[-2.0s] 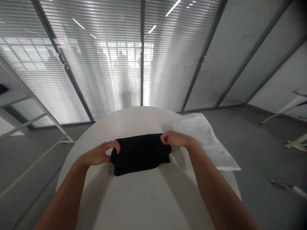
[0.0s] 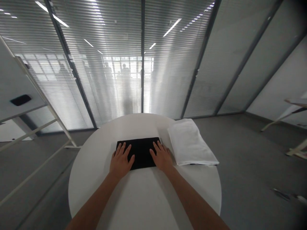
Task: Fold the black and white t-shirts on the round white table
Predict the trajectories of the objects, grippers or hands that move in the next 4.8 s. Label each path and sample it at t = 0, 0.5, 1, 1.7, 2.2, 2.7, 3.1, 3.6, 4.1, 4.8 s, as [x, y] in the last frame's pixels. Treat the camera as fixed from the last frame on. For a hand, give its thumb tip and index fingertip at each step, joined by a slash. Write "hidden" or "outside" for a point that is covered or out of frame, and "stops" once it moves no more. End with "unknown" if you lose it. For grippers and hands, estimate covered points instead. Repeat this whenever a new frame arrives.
plain black t-shirt: [141, 153] [141, 153] [142, 159] [185, 117] [196, 143] [196, 147] stops
left hand: [132, 155]/[131, 145] [127, 152]/[125, 144] [124, 153]/[127, 144] [116, 152]/[115, 146] [116, 152]/[115, 146] [120, 158]/[120, 150] [133, 169]/[132, 156] stops
right hand: [151, 150]/[155, 142] [155, 149]/[159, 141] [154, 149]/[152, 150] [194, 115]/[200, 110] [211, 157]/[219, 156] [211, 163]/[223, 156] [158, 171]/[156, 158] [157, 175]/[155, 160] unknown

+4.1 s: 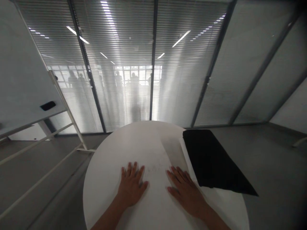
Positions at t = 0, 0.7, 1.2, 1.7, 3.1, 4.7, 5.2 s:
plain black t-shirt: [213, 162] [213, 162] [208, 158] hidden [134, 150] [117, 168] [130, 155]
white t-shirt: [189, 163] [189, 163] [189, 163] [189, 163] [189, 163] [189, 163] [201, 157]
left hand: [144, 182]/[143, 166] [144, 181]/[143, 167] [143, 182]/[143, 167] [145, 182]/[144, 167] [138, 104]/[137, 106] [110, 145]/[114, 145] [170, 157]/[169, 157]

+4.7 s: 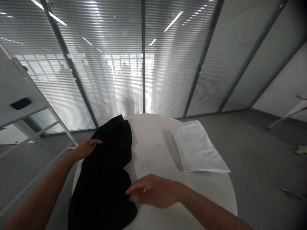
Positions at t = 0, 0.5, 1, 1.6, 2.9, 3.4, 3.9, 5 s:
plain black t-shirt: [104, 174] [116, 161] stops
white t-shirt: [198, 148] [194, 148] [197, 148] [183, 151] [171, 154] [115, 163] [111, 169] [110, 124]
left hand: [99, 144]/[103, 143] [163, 151]/[163, 151] [181, 151]/[182, 153] [179, 102]/[178, 106] [136, 114]/[135, 112] [101, 127]/[106, 124] [119, 145]/[122, 141] [149, 160]/[151, 158]
right hand: [132, 202]/[123, 197] [202, 141]/[201, 142] [199, 138]/[201, 141] [208, 120]/[207, 124] [181, 133]/[179, 134] [103, 178]/[106, 162] [127, 212]/[120, 202] unknown

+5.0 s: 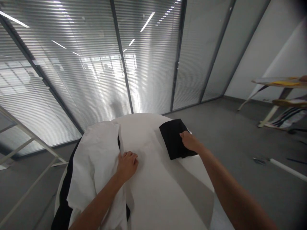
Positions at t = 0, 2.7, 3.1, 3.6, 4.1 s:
black t-shirt with gray Nike logo: hidden [100, 183] [104, 176] stops
black t-shirt with yellow print: hidden [181, 139] [180, 137] [178, 136] [165, 137]
left hand: [136, 159]/[139, 157] [81, 156]/[87, 152] [108, 150]/[108, 145] [122, 152]/[123, 149] [155, 146]/[157, 147]

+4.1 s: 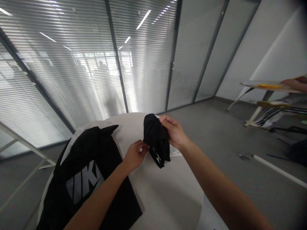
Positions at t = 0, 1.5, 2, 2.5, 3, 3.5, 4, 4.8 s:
black t-shirt with yellow print: [156, 139] hidden [85, 184] stops
white t-shirt: [175, 151] [175, 151] [175, 151] [168, 142] [170, 147] [142, 155] [141, 159] [154, 176]
right hand: [161, 117]/[161, 123] [67, 201]/[77, 164] [130, 177]/[128, 177] [174, 140]/[174, 141] [160, 128]/[161, 130] [147, 123]/[149, 126] [143, 133]/[147, 137] [158, 138]/[165, 145]

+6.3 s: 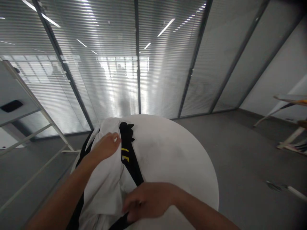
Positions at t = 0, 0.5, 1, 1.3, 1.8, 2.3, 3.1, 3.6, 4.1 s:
white t-shirt: [106, 176] [105, 168] [105, 168] [105, 168] [105, 168] [105, 168] [105, 168] [121, 157] [148, 138]
right hand: [132, 217]/[127, 214] [177, 160]/[177, 150] [177, 160]/[176, 151] [177, 160]/[176, 152] [177, 160]/[175, 152] [179, 161]/[174, 154] [180, 162]/[175, 157] [178, 160]/[177, 152] [163, 130]/[166, 122]

